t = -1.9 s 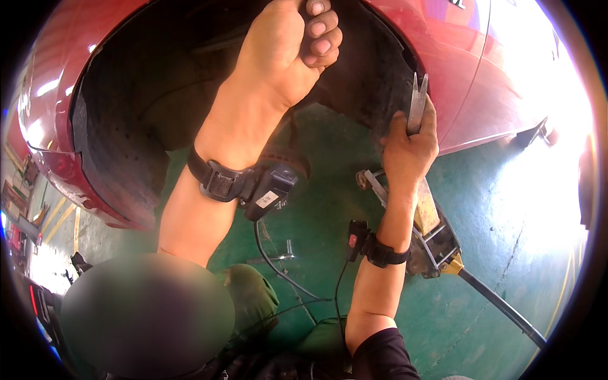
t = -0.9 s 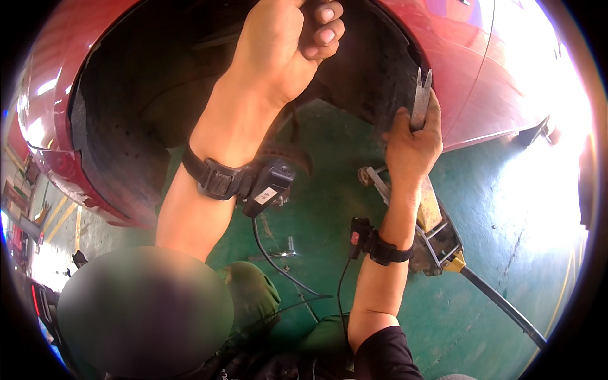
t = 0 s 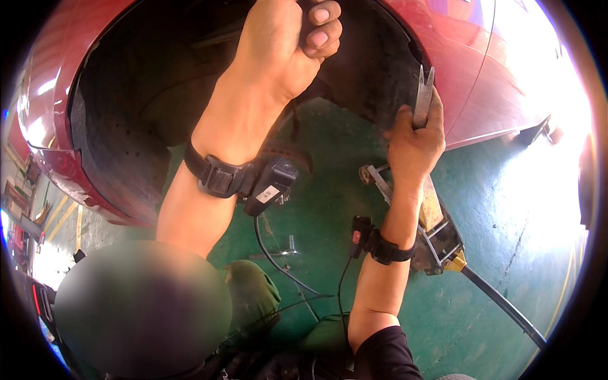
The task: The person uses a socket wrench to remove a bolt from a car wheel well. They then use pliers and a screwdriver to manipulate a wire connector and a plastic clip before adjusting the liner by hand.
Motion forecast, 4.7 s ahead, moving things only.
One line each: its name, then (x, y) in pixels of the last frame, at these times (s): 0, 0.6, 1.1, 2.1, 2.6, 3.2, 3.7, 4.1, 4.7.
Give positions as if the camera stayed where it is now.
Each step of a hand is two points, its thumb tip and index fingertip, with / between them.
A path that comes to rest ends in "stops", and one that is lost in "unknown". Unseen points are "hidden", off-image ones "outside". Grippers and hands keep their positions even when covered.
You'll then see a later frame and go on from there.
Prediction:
forked metal clip pry tool: (422, 104) (423, 105) (422, 106) (423, 108) (412, 109) (369, 133) (418, 124) (443, 125) (342, 124)
black plastic wheel well liner: (382, 66) (383, 67) (383, 68) (389, 120) (376, 131) (342, 65) (369, 69) (377, 81) (325, 58)
left hand: outside outside outside (414, 51)/(379, 63) (396, 56)/(376, 71) (363, 103)/(346, 115) (385, 132)/(369, 145) (376, 148)/(378, 149) (321, 215)/(325, 218)
right hand: (408, 110)/(425, 89) (408, 110)/(426, 89) (409, 110)/(427, 89) (410, 106)/(413, 111) (398, 104)/(403, 111) (358, 137)/(368, 144) (406, 121)/(419, 122) (422, 114)/(432, 116) (337, 135)/(341, 132)

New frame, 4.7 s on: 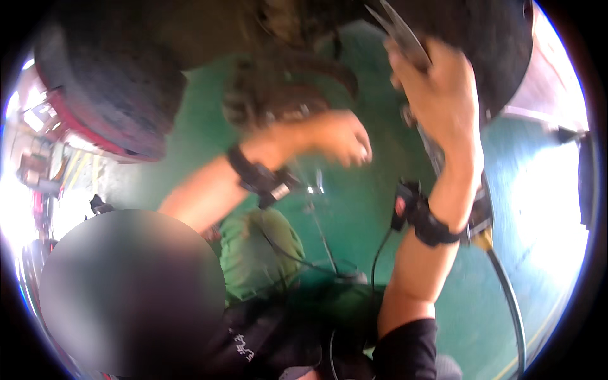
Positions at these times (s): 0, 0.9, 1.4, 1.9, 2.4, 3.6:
forked metal clip pry tool: (410, 44) (360, 46) (329, 51) (358, 190) stops
stubby black and yellow screwdriver: hidden hidden (282, 106) (312, 108) (177, 25) outside
left hand: (359, 156)/(363, 160) (316, 136)/(307, 123) (295, 110)/(292, 115) (303, 100)/(313, 107) (159, 8)/(188, 2) (68, 12)/outside
right hand: (401, 57)/(406, 54) (302, 52)/(297, 56) (294, 67)/(293, 62) (321, 161)/(319, 154) (197, 16)/(188, 43) outside

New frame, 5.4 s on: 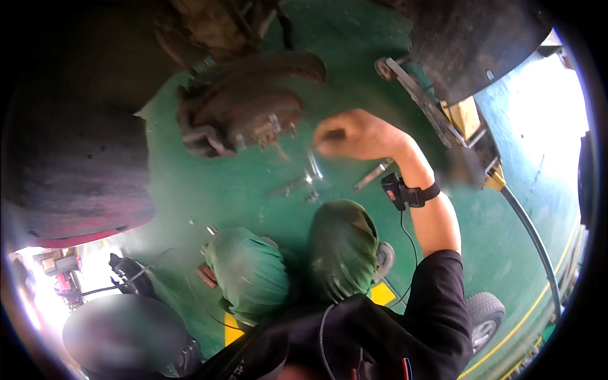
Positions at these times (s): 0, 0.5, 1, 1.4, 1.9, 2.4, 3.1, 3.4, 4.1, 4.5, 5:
forked metal clip pry tool: (373, 175) (373, 172) (384, 167) (336, 106) hidden (71, 290) hidden hidden hidden hidden hidden
stubby black and yellow screwdriver: (333, 136) (315, 202) (315, 202) (315, 202) (315, 202) (315, 202) (315, 202) hidden hidden hidden hidden
right hand: (325, 152)/(322, 144) (362, 176)/(358, 168) (387, 170)/(392, 167) (366, 143)/(357, 164) unknown

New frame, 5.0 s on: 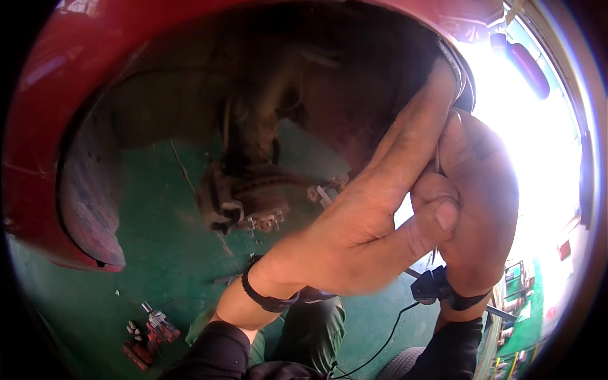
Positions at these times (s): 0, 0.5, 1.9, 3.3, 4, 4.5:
forked metal clip pry tool: (447, 119) (464, 127) (433, 130) (450, 130) (456, 115) (459, 105)
left hand: (445, 216)/(438, 74) (450, 225)/(445, 75) (451, 217)/(425, 70) (432, 226)/(446, 76) (429, 233)/(453, 86) (427, 236)/(446, 85)
right hand: (446, 115)/(426, 148) (462, 102)/(453, 150) (441, 103)/(412, 122) (466, 114)/(437, 168) (434, 121)/(432, 124) (447, 117)/(427, 145)

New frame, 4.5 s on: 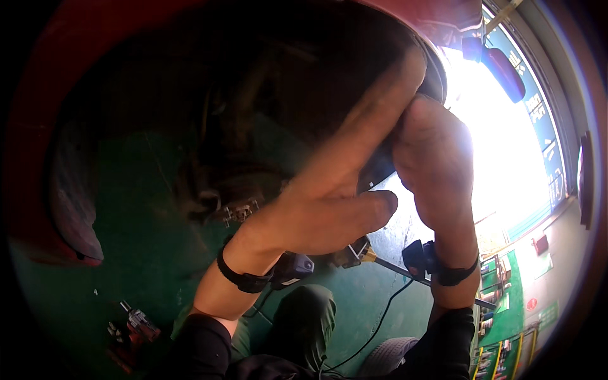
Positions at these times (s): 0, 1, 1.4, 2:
forked metal clip pry tool: (421, 87) (410, 82) (417, 86) (397, 136)
left hand: (388, 216)/(407, 67) (397, 230)/(391, 57) (333, 156)/(354, 79) (382, 129)/(392, 88)
right hand: (408, 98)/(390, 128) (402, 72)/(390, 125) (421, 85)/(414, 144) (412, 121)/(370, 135)

